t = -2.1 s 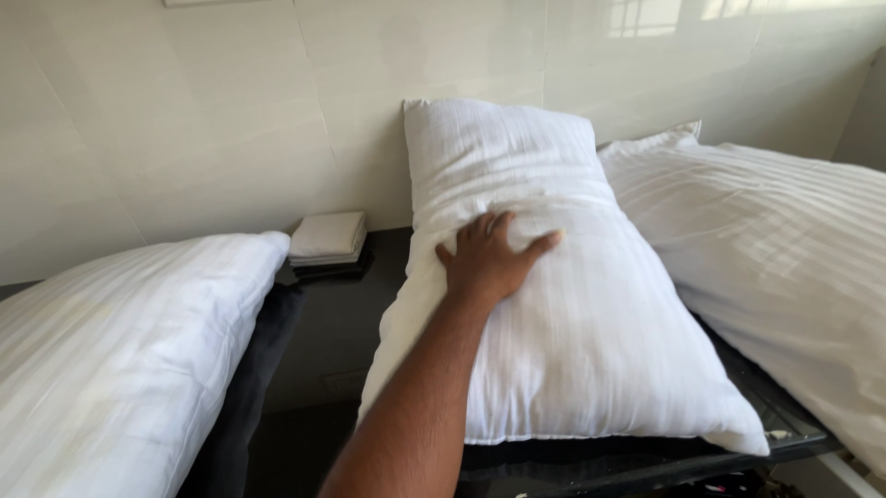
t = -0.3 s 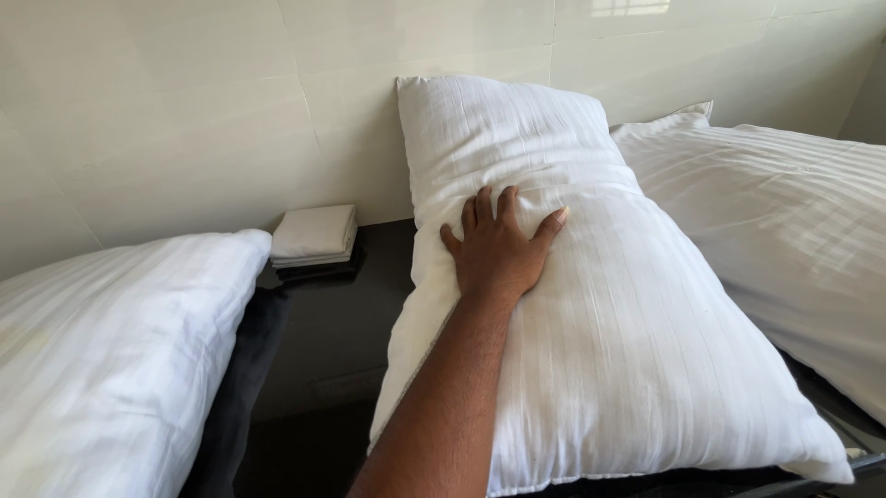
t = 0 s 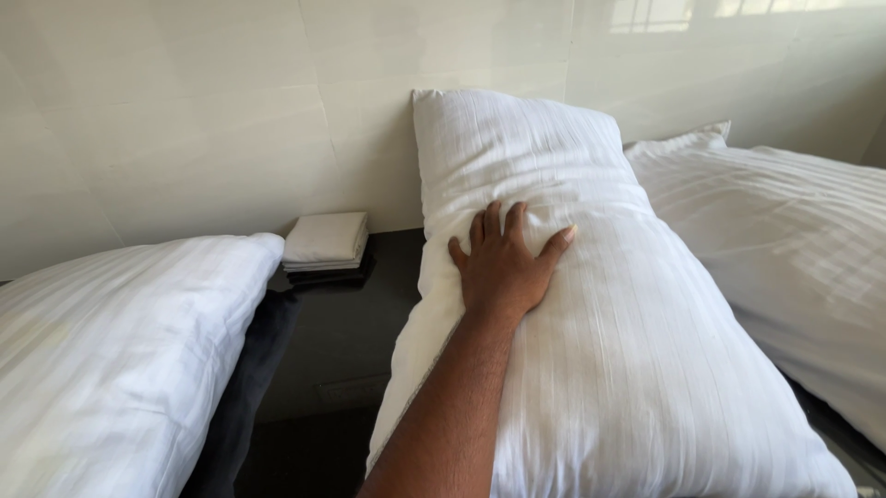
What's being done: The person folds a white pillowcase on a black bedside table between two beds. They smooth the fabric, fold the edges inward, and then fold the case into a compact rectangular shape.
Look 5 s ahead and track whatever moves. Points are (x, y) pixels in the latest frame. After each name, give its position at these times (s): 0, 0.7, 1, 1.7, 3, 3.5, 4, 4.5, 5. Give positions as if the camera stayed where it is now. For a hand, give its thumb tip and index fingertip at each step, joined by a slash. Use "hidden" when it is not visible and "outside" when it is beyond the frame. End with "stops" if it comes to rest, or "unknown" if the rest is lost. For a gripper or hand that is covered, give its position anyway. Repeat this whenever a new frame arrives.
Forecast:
white striped pillow: (574, 304) (558, 289) (569, 292) (588, 319) (513, 340) stops
folded off-white pillowcase: (325, 237) (325, 237) (325, 237) (325, 237) (325, 237) (325, 237) (402, 209) (415, 193) (481, 115)
left hand: (572, 235)/(516, 205) (538, 253)/(486, 229) (532, 257)/(458, 243) (482, 204)/(437, 246) (457, 252)/(421, 253) (368, 282)/(344, 302) (357, 262)/(337, 282) (355, 251)/(343, 257) (376, 177)/(367, 182)

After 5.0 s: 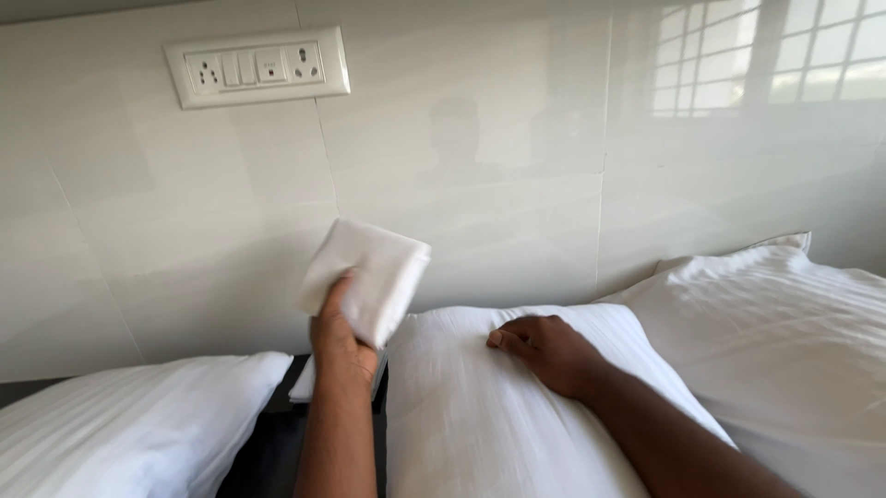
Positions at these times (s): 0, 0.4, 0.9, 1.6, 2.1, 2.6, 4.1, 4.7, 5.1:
folded off-white pillowcase: (367, 279) (509, 350) (578, 464) outside outside (615, 497) (529, 479) (542, 448) (538, 439)
left hand: (347, 278)/(346, 276) (476, 318)/(458, 317) (531, 356)/(489, 354) outside/(489, 404) outside/(540, 416) outside/(527, 416) (405, 459)/(366, 443) (474, 451)/(385, 450) (485, 463)/(417, 440)
right hand: (497, 336)/(498, 347) (526, 325)/(515, 332) (650, 325)/(567, 366) (649, 399)/(622, 390) (662, 395)/(628, 392) (651, 399)/(622, 388) (654, 432)/(670, 431) (711, 398)/(687, 404) (653, 427)/(694, 399)

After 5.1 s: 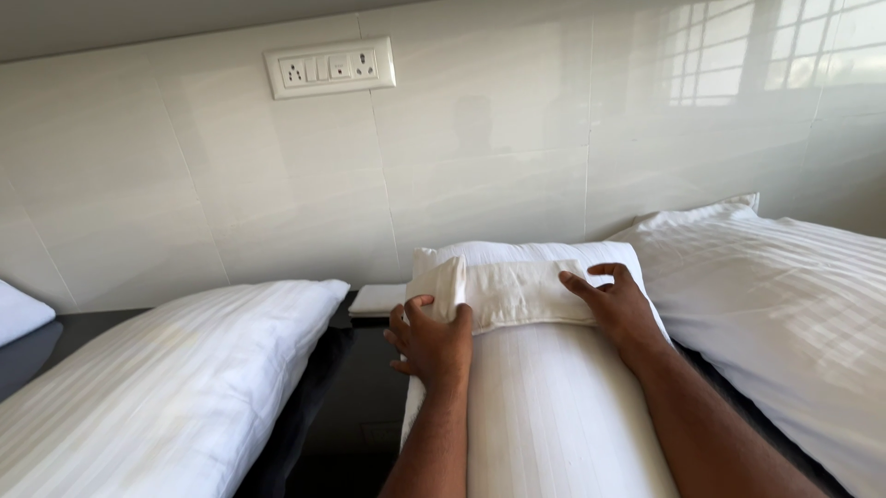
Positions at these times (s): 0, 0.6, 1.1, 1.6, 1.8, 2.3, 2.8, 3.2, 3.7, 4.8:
white striped pillow: (543, 387) (543, 387) (543, 387) (546, 395) (554, 397) (464, 361) (137, 324) (87, 380) (103, 376) (133, 336)
folded off-white pillowcase: (498, 293) (499, 293) (501, 294) (496, 291) (496, 291) (399, 208) (116, 109) (88, 234) (104, 236) (87, 209)
left hand: (467, 311)/(425, 301) (460, 300)/(426, 301) (452, 306)/(426, 303) (398, 293)/(412, 311) (427, 319)/(418, 331) (325, 239)/(317, 255) outside outside (32, 270)/(12, 252) (34, 148)/outside
right hand: (564, 279)/(600, 276) (564, 291)/(589, 270) (570, 292)/(594, 276) (634, 317)/(663, 335) (636, 325)/(658, 325) (559, 297)/(564, 294) (308, 199)/(312, 196) (205, 275)/(246, 272) (170, 250)/(196, 218) (185, 154)/(183, 170)

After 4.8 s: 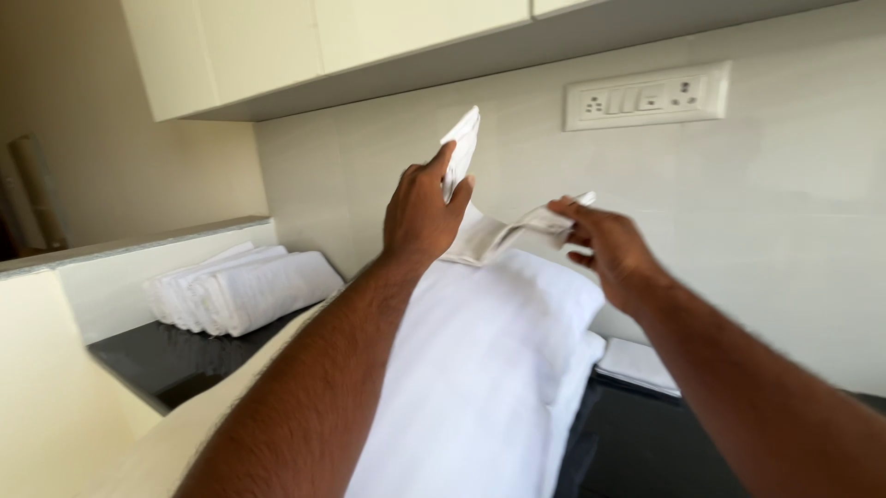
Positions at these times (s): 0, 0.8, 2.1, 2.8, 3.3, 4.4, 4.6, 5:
folded off-white pillowcase: (487, 238) outside outside outside outside stops
left hand: (469, 185)/(450, 149) (677, 410)/(665, 391) (713, 484)/(709, 461) outside/(748, 487) outside/(810, 466) outside outside outside
right hand: (570, 202)/(551, 214) outside outside outside outside outside outside outside

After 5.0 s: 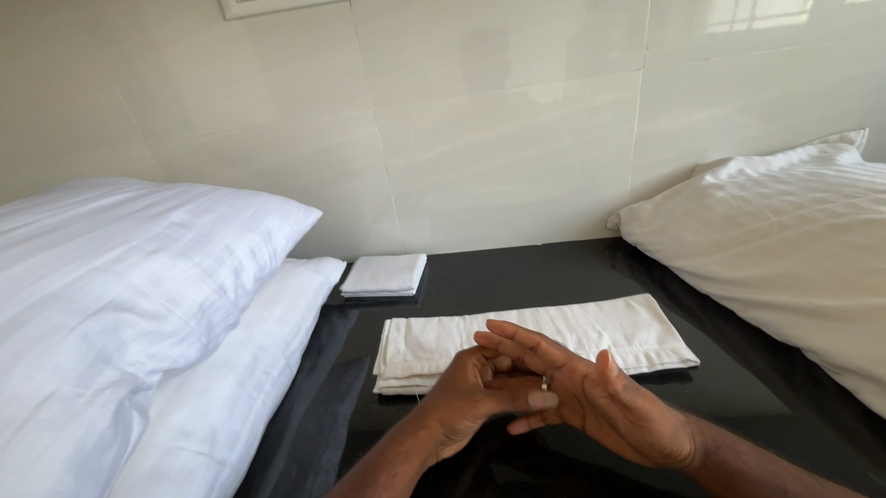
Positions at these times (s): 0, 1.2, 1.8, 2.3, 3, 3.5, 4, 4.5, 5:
folded off-white pillowcase: (543, 332) (532, 349) (545, 337) (548, 341) (544, 343) stops
left hand: (544, 394)/(543, 368) (429, 370)/(431, 362) (448, 363)/(457, 352) (443, 371)/(448, 363) (455, 373)/(462, 352) (463, 376)/(481, 360) (477, 370)/(472, 370) (476, 371)/(469, 372) (471, 362)/(485, 349)
right hand: (608, 337)/(499, 325) (599, 380)/(565, 349) (524, 384)/(518, 360) (481, 404)/(489, 400) (535, 387)/(545, 372) (547, 402)/(549, 406) (526, 412)/(533, 425) (505, 446)/(524, 460) (518, 404)/(500, 395)

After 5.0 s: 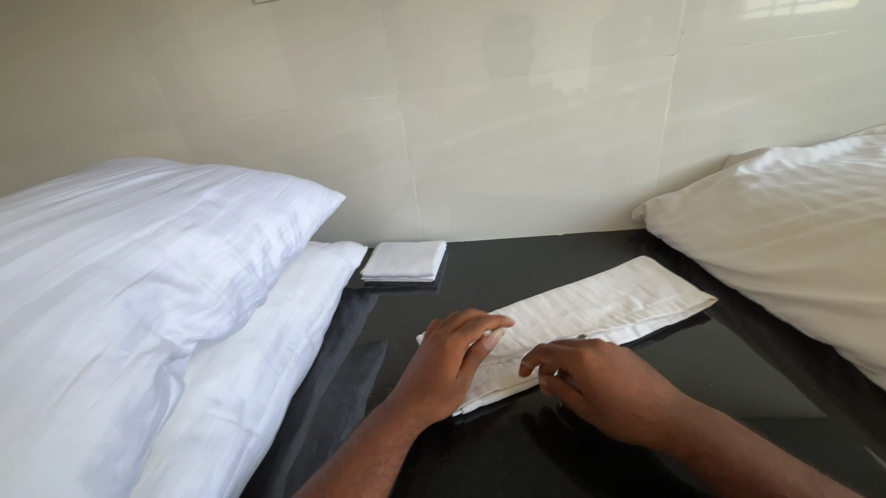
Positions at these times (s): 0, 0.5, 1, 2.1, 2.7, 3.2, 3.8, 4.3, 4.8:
left hand: (496, 340)/(509, 328) (524, 385)/(520, 378) (500, 362)/(494, 357) (474, 369)/(468, 357) (483, 358)/(483, 315) (501, 374)/(487, 314) (467, 368)/(467, 351) (450, 374)/(457, 347) (440, 349)/(444, 335)
right hand: (544, 383)/(525, 374) (539, 379)/(539, 358) (544, 387)/(541, 380) (554, 381)/(559, 374) (553, 372)/(546, 331) (599, 352)/(590, 329) (689, 341)/(697, 339) (719, 350)/(700, 335) (703, 334)/(699, 324)

